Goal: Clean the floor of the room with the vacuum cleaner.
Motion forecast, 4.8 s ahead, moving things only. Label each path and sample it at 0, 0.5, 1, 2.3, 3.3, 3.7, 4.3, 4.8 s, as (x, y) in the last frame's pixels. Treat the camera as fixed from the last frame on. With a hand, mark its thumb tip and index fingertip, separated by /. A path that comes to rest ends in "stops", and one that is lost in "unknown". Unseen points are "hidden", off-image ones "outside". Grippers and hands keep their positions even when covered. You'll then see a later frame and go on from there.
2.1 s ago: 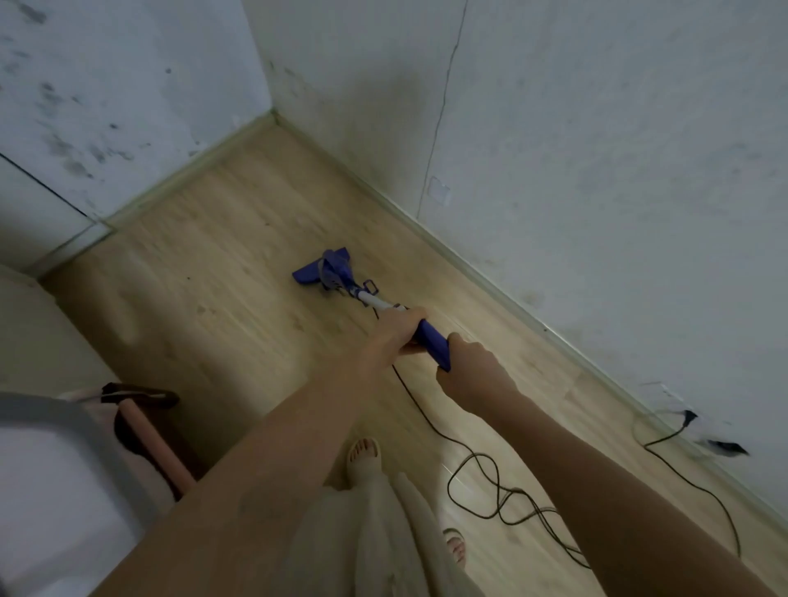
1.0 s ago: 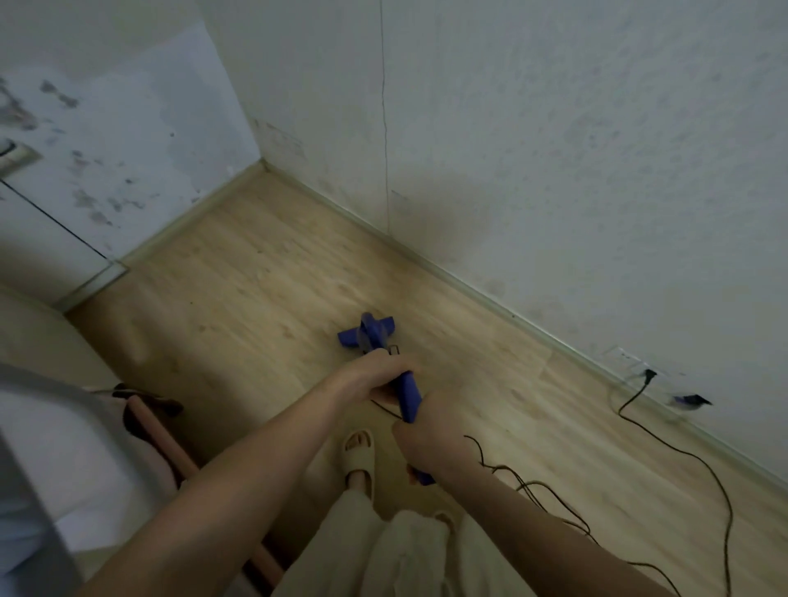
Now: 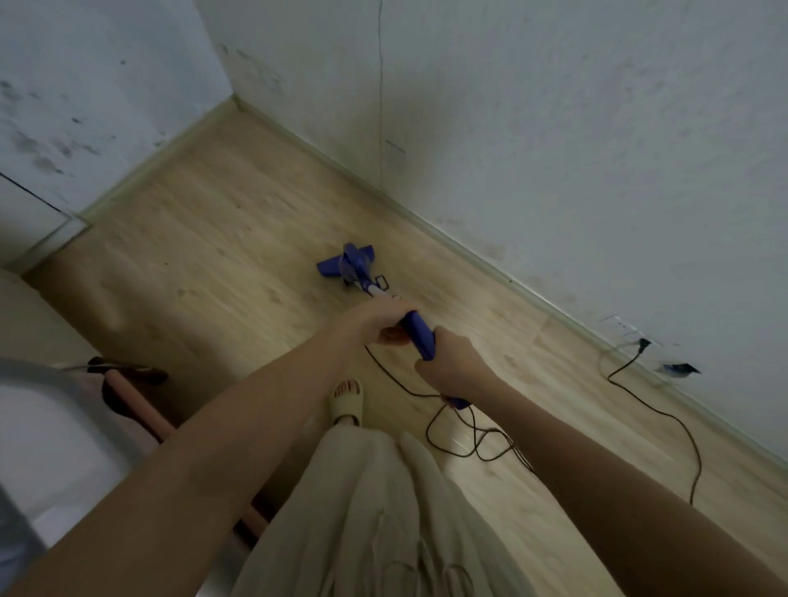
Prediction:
blue stick vacuum cleaner: (376, 292) (335, 197) (317, 172) (367, 280) (333, 182) (377, 182) (375, 110) (318, 64)
left hand: (422, 306)/(410, 315) (382, 219)/(376, 229) (359, 191)/(352, 200) (405, 316)/(397, 319) (367, 218)/(357, 221) (431, 197)/(427, 204) (416, 117)/(417, 118) (365, 75)/(358, 76)
right hand: (422, 363)/(424, 349) (387, 260)/(390, 255) (357, 229)/(364, 225) (373, 364)/(385, 354) (335, 245)/(342, 242) (431, 230)/(430, 222) (430, 139)/(425, 135) (375, 86)/(372, 84)

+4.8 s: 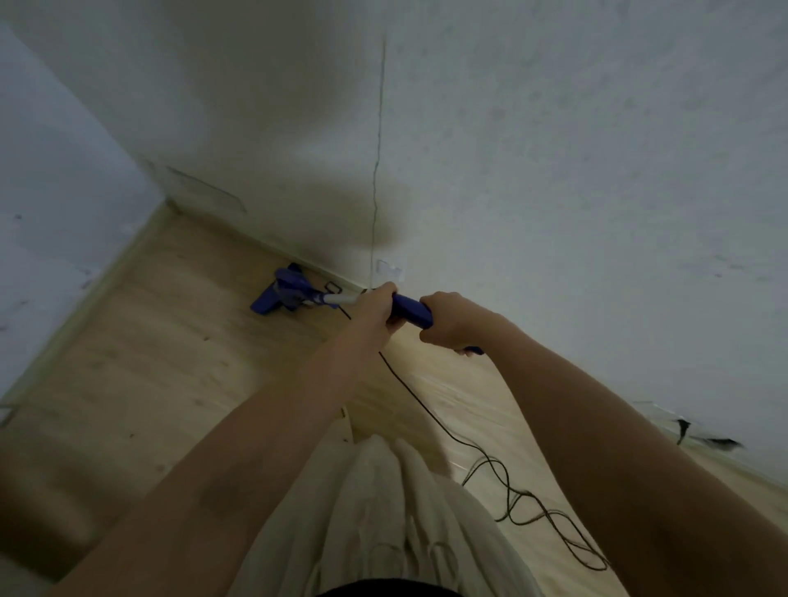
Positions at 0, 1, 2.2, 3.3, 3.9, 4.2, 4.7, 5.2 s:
blue stick vacuum cleaner: (339, 299) (232, 263) (362, 431) (177, 308) (276, 391) (324, 465) (330, 502) (216, 462)
left hand: (398, 294)/(392, 299) (296, 274)/(288, 277) (399, 418)/(401, 423) (226, 313)/(226, 320) (316, 386)/(315, 394) (377, 434)/(371, 431) (368, 476)/(363, 483) (257, 444)/(257, 450)
right hand: (428, 331)/(419, 321) (310, 312)/(305, 305) (442, 504)/(438, 488) (238, 380)/(240, 361) (345, 464)/(338, 445) (423, 510)/(412, 487) (408, 567)/(409, 556) (301, 523)/(293, 506)

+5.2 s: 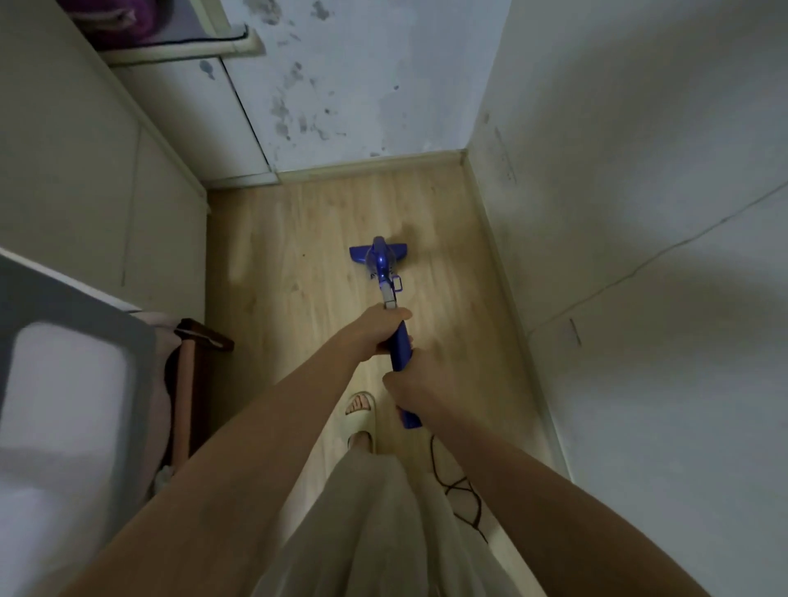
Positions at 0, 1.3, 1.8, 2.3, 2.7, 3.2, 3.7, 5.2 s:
blue stick vacuum cleaner: (388, 293) (376, 248) (404, 350) (400, 356) (387, 279) (356, 210) (345, 204) (347, 300)
left hand: (411, 314)/(404, 318) (405, 275)/(397, 276) (462, 373)/(450, 377) (482, 376)/(471, 381) (435, 303)/(433, 309) (383, 236)/(378, 237) (371, 234)/(364, 230) (395, 310)/(384, 310)
right hand: (391, 382)/(396, 368) (384, 337)/(390, 322) (449, 451)/(452, 431) (479, 448)/(483, 433) (427, 365)/(430, 349) (371, 286)/(374, 276) (352, 281)/(358, 269) (399, 372)/(400, 358)

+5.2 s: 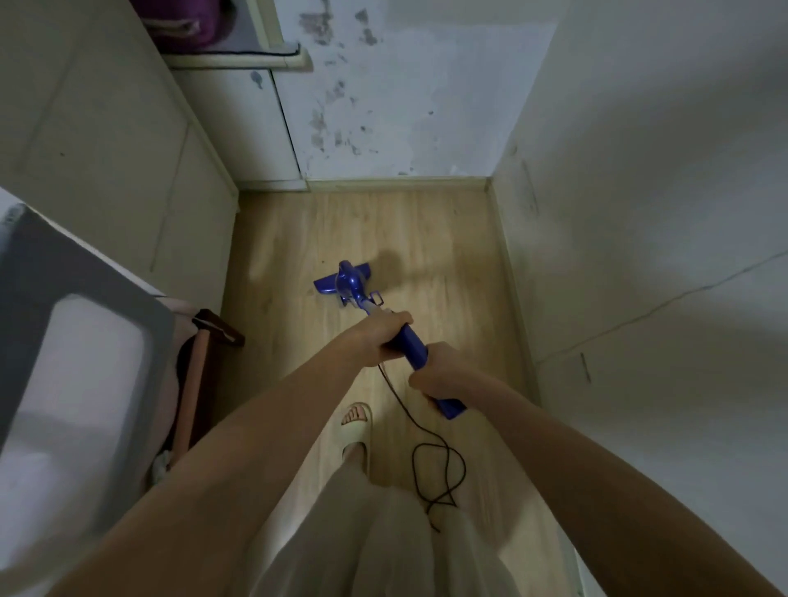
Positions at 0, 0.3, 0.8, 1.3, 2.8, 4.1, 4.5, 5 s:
blue stick vacuum cleaner: (369, 308) (342, 244) (322, 195) (333, 226) (304, 191) (344, 320) (359, 260) (378, 182)
left hand: (413, 323)/(403, 322) (372, 258)/(364, 258) (352, 213)/(345, 214) (365, 245)/(360, 249) (330, 215)/(325, 219) (399, 367)/(393, 372) (387, 297)/(384, 302) (399, 216)/(395, 222)
right hand: (412, 383)/(415, 370) (368, 308)/(373, 298) (344, 256)/(350, 249) (359, 293)/(362, 280) (314, 254)/(321, 245) (353, 423)/(365, 413) (345, 335)/(361, 325) (364, 237)/(372, 234)

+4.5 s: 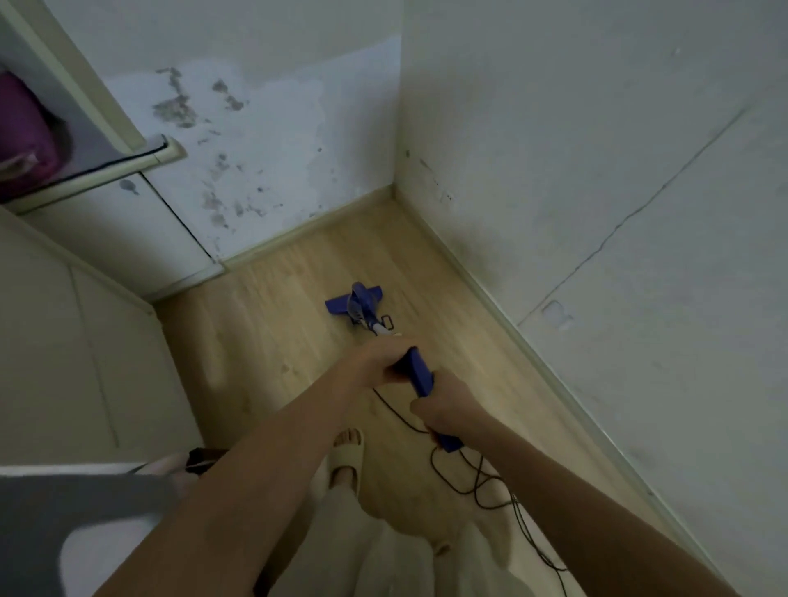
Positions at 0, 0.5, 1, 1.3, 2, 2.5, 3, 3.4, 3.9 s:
blue stick vacuum cleaner: (379, 329) (342, 244) (342, 250) (358, 301) (387, 330) (356, 214) (361, 181) (388, 212) (517, 318)
left hand: (420, 348)/(417, 354) (377, 265)/(372, 272) (380, 269)/(375, 274) (392, 322)/(384, 323) (419, 360)/(412, 361) (378, 243)/(372, 246) (386, 207)/(379, 211) (423, 231)/(417, 242) (509, 314)/(536, 307)
right hand: (414, 408)/(419, 389) (366, 303)/(368, 295) (375, 303)/(377, 292) (389, 363)/(390, 349) (396, 412)/(405, 394) (344, 267)/(353, 259) (363, 234)/(368, 229) (417, 272)/(422, 268) (595, 375)/(589, 362)

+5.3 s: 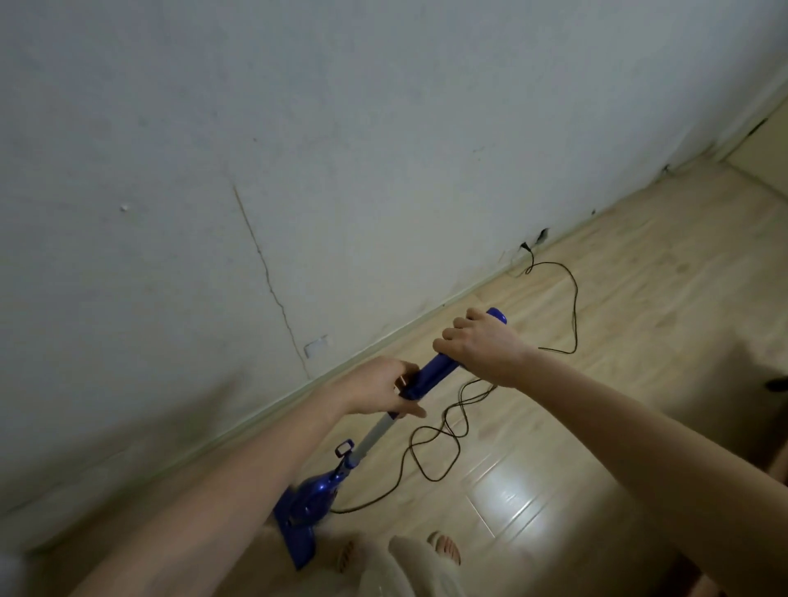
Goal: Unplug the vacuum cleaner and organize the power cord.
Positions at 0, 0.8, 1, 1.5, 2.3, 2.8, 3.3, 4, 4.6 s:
blue stick vacuum cleaner: (376, 434) outside outside (233, 585) hidden hidden hidden hidden hidden
black power cord with plug: (458, 412) (458, 412) (458, 412) (458, 412) (458, 412) (458, 412) (458, 412) (573, 256) (577, 270)
left hand: (429, 415)/(423, 390) (247, 552)/(235, 526) (200, 587)/(187, 559) (279, 590)/outside (645, 346)/(629, 342) (600, 253)/(600, 256) (547, 247)/(544, 251) (526, 246)/(530, 247) (525, 275)/(527, 276)
right hand: (459, 354)/(443, 347) (245, 518)/(249, 487) (185, 555)/(196, 525) (290, 502)/(293, 482) (720, 351)/(713, 350) (657, 254)/(654, 257) (570, 253)/(567, 252) (534, 261)/(534, 265) (538, 286)/(537, 288)

